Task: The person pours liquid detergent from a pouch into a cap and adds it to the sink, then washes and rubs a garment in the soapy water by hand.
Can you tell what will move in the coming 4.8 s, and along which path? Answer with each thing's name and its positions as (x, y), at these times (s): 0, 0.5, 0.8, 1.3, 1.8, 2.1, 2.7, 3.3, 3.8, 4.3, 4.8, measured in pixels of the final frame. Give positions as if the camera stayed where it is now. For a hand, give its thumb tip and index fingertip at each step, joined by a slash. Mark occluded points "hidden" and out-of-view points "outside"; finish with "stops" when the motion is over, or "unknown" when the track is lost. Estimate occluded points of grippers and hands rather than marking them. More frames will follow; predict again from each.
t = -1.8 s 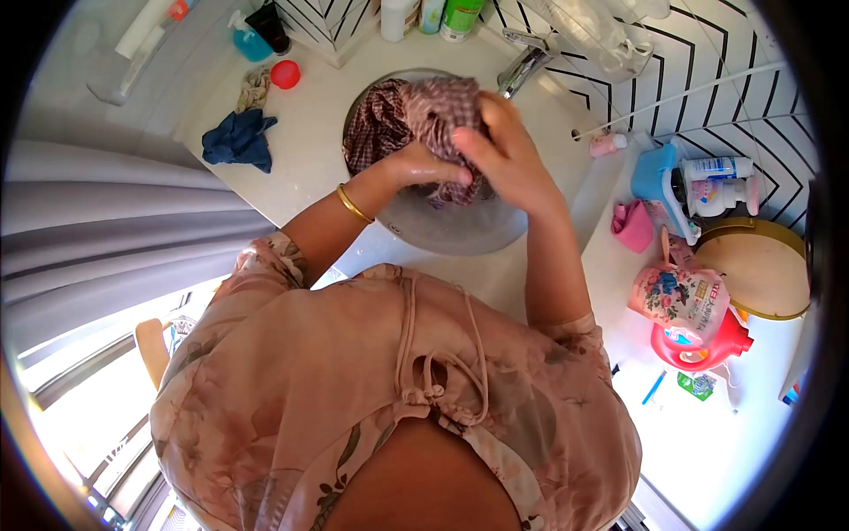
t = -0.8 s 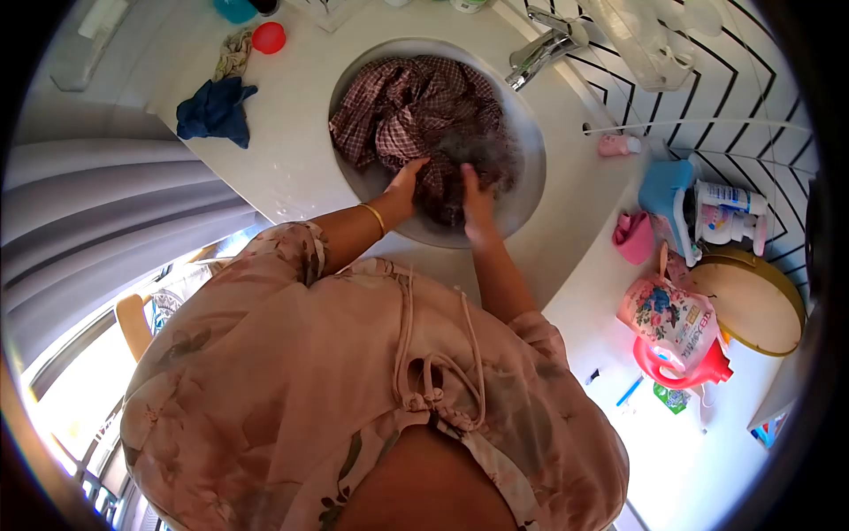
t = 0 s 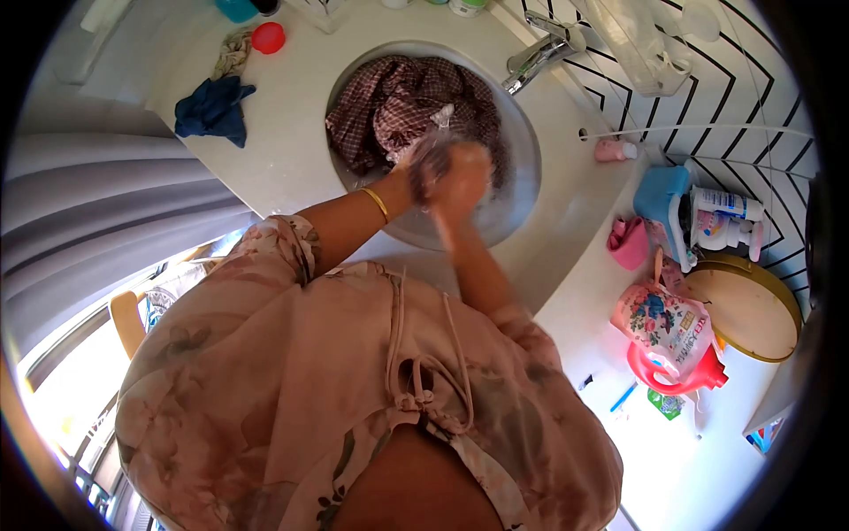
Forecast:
maroon checkered garment: (411, 113) (414, 118) (421, 122) (419, 119) (422, 115) (426, 119) (420, 117) (431, 115) (436, 87) (445, 133) (435, 124)
left hand: (434, 131)/(453, 142) (458, 180)/(458, 166) (435, 151)/(448, 154) (427, 143)/(446, 150) (425, 108)/(449, 118) (443, 132)/(459, 131) (429, 145)/(432, 156) (425, 120)/(442, 118) (455, 126)/(429, 138) (345, 107)/(340, 101) (285, 39)/(256, 28)
right hand: (432, 157)/(452, 150) (460, 149)/(475, 149) (492, 166)/(507, 167) (458, 169)/(471, 153) (463, 149)/(466, 135) (495, 142)/(495, 142) (460, 160)/(463, 165) (498, 131)/(492, 125) (444, 160)/(484, 97) (525, 149)/(548, 122) (449, 161)/(455, 144)

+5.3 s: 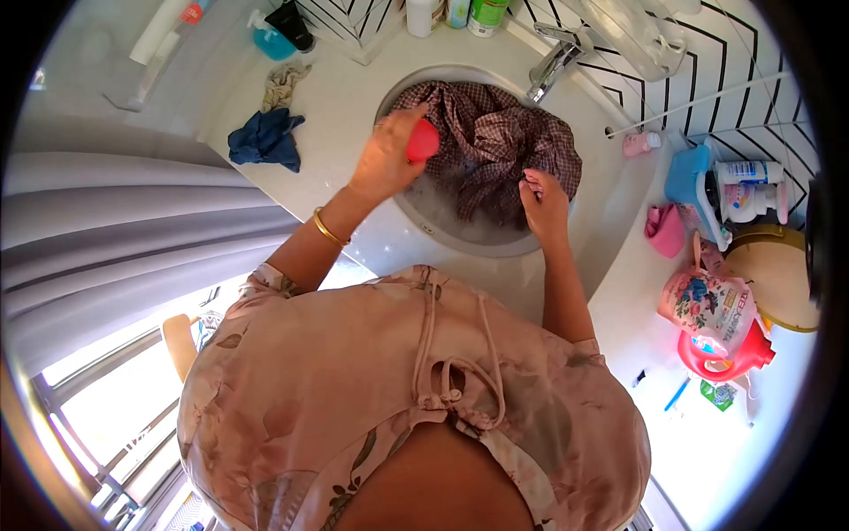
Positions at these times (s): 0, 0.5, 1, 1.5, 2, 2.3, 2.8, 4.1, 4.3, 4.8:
maroon checkered garment: (488, 147) (504, 158) (505, 157) (506, 157) (500, 153) (485, 144) (474, 140) (466, 136) (470, 130) (468, 147)
red detergent cap: (421, 141) (450, 109) (539, 40) (543, 61) (454, 87) (337, 91) (320, 99) stops
left hand: (421, 153)/(424, 107) (441, 123)/(454, 82) (527, 56)/(543, 14) (529, 74)/(547, 39) (472, 110)/(454, 69) (351, 99)/(328, 74) (398, 127)/(391, 103) (491, 124)/(502, 131) (412, 94)/(446, 94) (425, 103)/(502, 106)

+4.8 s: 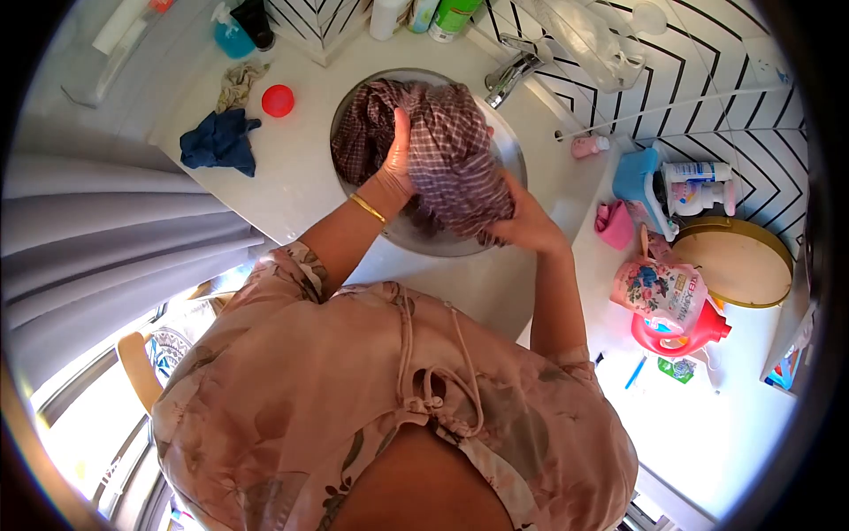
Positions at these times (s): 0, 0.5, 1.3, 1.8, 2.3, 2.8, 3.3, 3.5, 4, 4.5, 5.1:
maroon checkered garment: (435, 153) (434, 155) (419, 148) (407, 134) (419, 142) (448, 119) (429, 161) (415, 152) (426, 152) (423, 149) (436, 154)
left hand: (397, 108)/(468, 113) (434, 171)/(447, 168) (441, 174)/(444, 177) (431, 146)/(451, 155) (422, 152)/(434, 148) (382, 82)/(436, 71) (399, 150)/(413, 151) (399, 169)/(412, 171) (431, 177)/(414, 190) (381, 137)/(397, 132) (411, 169)/(441, 185)
right hand: (492, 220)/(486, 165) (444, 193)/(454, 176) (475, 178)/(479, 184) (438, 176)/(456, 157) (467, 163)/(470, 165) (456, 179)/(456, 156) (521, 172)/(508, 166) (472, 192)/(480, 185) (508, 164)/(500, 156) (490, 180)/(479, 176) (525, 176)/(510, 167)

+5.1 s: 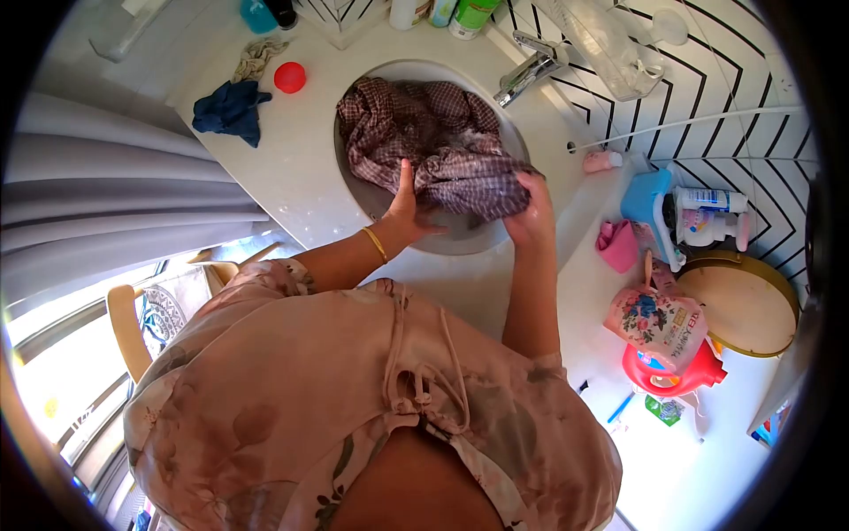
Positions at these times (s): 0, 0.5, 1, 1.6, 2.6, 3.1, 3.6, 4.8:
maroon checkered garment: (434, 143) (428, 134) (425, 137) (416, 146) (424, 132) (436, 155) (437, 144) (431, 130)
left hand: (407, 156)/(440, 179) (421, 127)/(441, 130) (427, 146)/(447, 149) (427, 174)/(434, 182) (423, 161)/(434, 163) (458, 164)/(452, 168) (388, 110)/(454, 118) (422, 154)/(438, 161)
right hand: (520, 174)/(506, 164) (492, 178)/(481, 167) (466, 163)/(479, 157) (454, 199)/(465, 205) (446, 166)/(457, 156) (472, 166)/(456, 164) (531, 164)/(517, 174) (440, 169)/(453, 163)

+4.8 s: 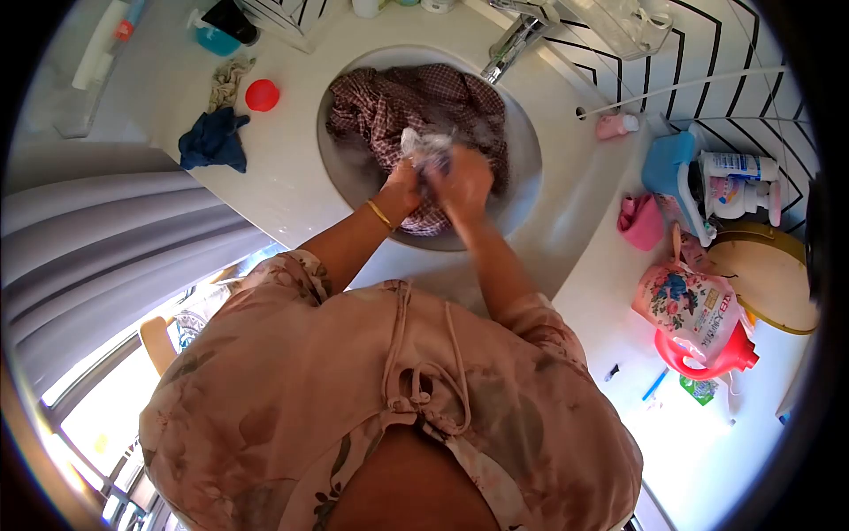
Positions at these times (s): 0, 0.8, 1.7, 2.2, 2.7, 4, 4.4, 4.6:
maroon checkered garment: (418, 122) (419, 134) (421, 131) (424, 134) (418, 130) (422, 146) (414, 129) (412, 125)
left hand: (412, 150)/(433, 152) (424, 154)/(436, 159) (421, 147)/(434, 147) (425, 153)/(438, 157) (417, 153)/(434, 156) (401, 142)/(419, 131) (424, 161)/(426, 167) (419, 142)/(438, 149)
right hand: (432, 165)/(446, 156) (477, 178)/(483, 179) (457, 152)/(460, 141) (480, 168)/(488, 170) (436, 172)/(439, 159) (515, 153)/(504, 149) (457, 176)/(473, 170) (461, 164)/(467, 149)

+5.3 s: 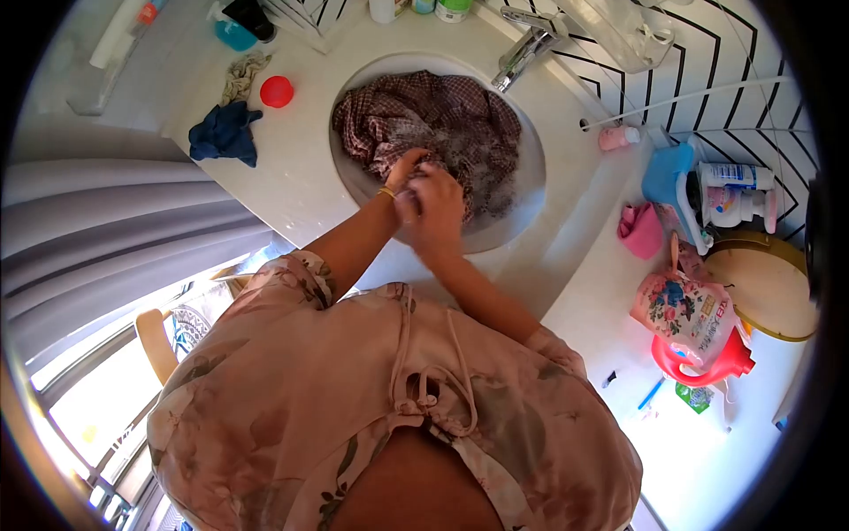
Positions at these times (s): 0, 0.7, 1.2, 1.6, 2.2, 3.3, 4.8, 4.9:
maroon checkered garment: (427, 130) (426, 134) (428, 131) (429, 136) (454, 182) (429, 133) stops
left hand: (425, 155)/(441, 157) (434, 160)/(437, 168) (441, 175)/(452, 171) (471, 240)/(442, 233) (375, 118)/(458, 108) (421, 141)/(440, 146) (415, 145)/(430, 142) (419, 157)/(431, 144)
right hand: (418, 184)/(430, 174) (465, 180)/(471, 182) (466, 161)/(477, 167) (463, 185)/(458, 178) (519, 250)/(517, 203) (455, 168)/(460, 154) (441, 151)/(444, 143) (414, 172)/(428, 158)

